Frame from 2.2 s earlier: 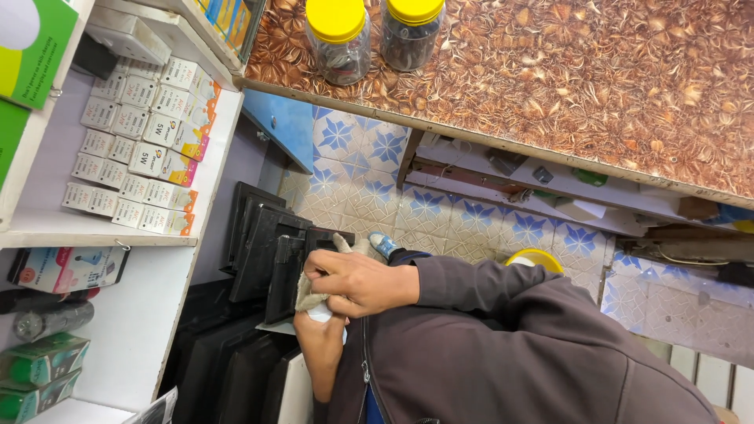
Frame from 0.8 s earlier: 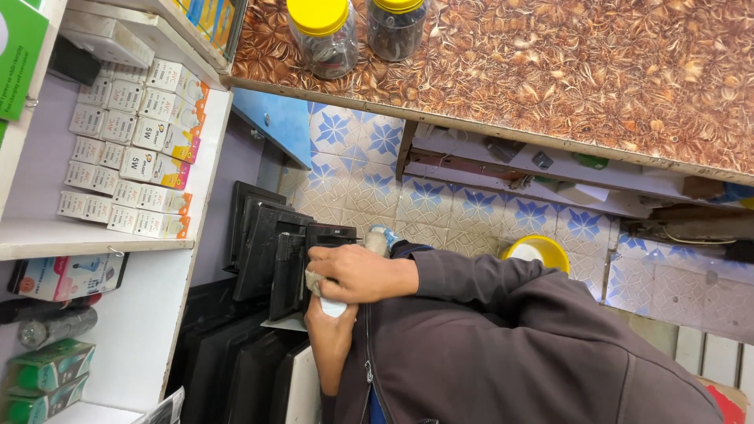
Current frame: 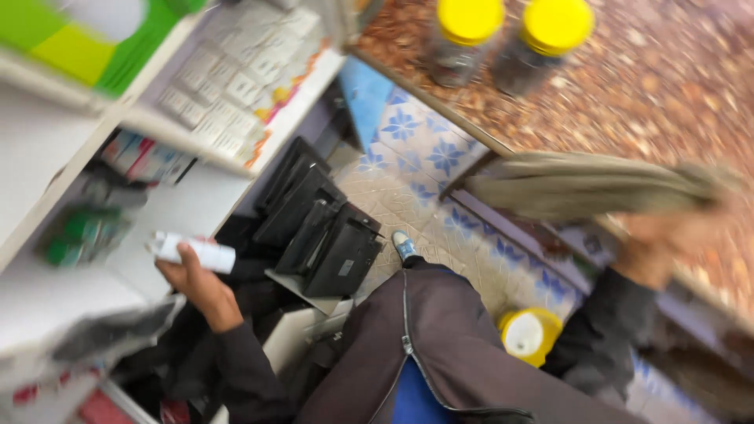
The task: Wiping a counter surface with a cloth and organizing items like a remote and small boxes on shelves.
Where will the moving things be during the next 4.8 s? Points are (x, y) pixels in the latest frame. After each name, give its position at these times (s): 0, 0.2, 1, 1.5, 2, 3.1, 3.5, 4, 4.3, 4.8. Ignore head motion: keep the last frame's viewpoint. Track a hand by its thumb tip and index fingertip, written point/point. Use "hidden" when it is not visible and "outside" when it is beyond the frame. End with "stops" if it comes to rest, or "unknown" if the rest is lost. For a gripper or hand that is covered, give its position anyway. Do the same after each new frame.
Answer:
olive-beige cloth: (601, 186) (640, 188) (583, 221) (601, 218) (603, 214) outside outside outside outside outside
small white cylindrical item: (193, 252) (157, 250) (122, 218) hidden hidden hidden hidden hidden hidden hidden
left hand: (181, 244)/(170, 243) (159, 238)/(126, 249) (132, 206)/(106, 228) unknown
right hand: (693, 207)/(672, 185) (685, 179)/(700, 161) (585, 188)/(602, 177) (568, 224)/(595, 200) (585, 223)/(596, 192) outside (746, 281)/(739, 268) (753, 274)/(744, 263) stops

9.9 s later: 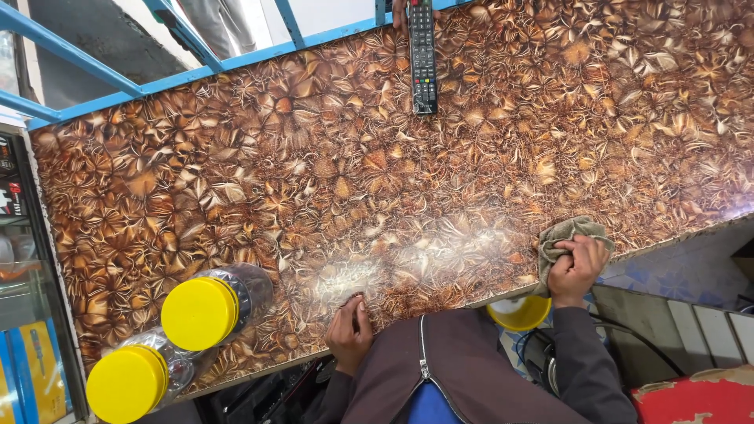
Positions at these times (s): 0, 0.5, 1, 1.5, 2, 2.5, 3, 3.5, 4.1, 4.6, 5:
black remote control: (422, 57) (422, 57) (422, 57) (422, 57) (422, 57) (433, 85) (434, 106) (444, 140) (419, 134) (417, 137) (413, 129)
left hand: (359, 307)/(361, 298) (358, 307)/(361, 298) (359, 307)/(361, 298) (359, 307)/(361, 298) (361, 251)/(366, 244) (452, 120)/(406, 88) (430, 152)/(413, 132) (429, 175)/(417, 156) (429, 160)/(418, 166) (430, 167)/(418, 168) (428, 166)/(414, 162)

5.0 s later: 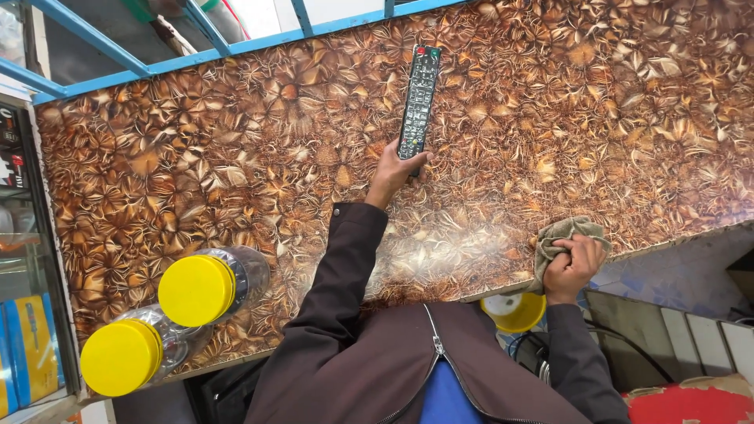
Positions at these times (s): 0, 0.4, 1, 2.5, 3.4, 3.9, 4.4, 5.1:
black remote control: (417, 106) (416, 106) (414, 107) (402, 110) stops
left hand: (429, 154)/(416, 149) (429, 153)/(416, 148) (429, 153)/(416, 149) (420, 140)/(409, 136) (408, 137)/(406, 135) stops

